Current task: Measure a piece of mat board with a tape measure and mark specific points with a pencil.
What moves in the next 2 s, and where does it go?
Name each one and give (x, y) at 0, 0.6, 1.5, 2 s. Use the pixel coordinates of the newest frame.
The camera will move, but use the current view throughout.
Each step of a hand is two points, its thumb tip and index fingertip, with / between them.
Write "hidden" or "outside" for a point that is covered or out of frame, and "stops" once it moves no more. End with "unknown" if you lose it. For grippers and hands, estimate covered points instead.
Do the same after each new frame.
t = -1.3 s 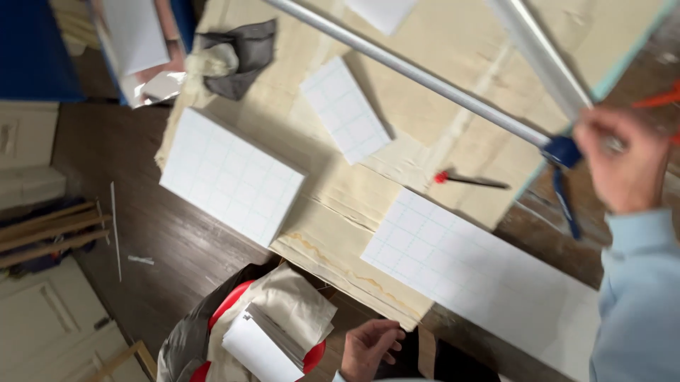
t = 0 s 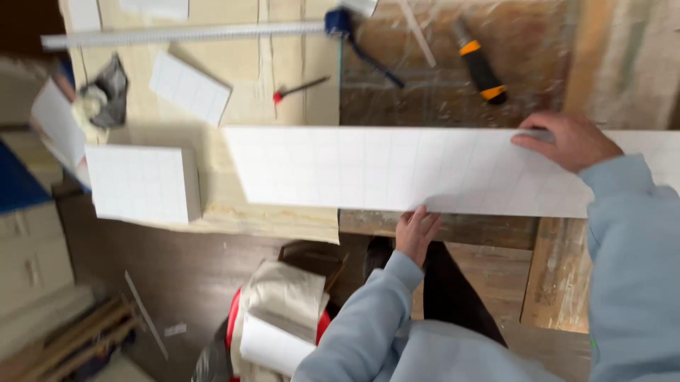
long white gridded mat board: (467, 172) outside outside outside
left hand: (423, 208)/(422, 206) outside outside outside
right hand: (518, 139)/(524, 132) outside outside outside

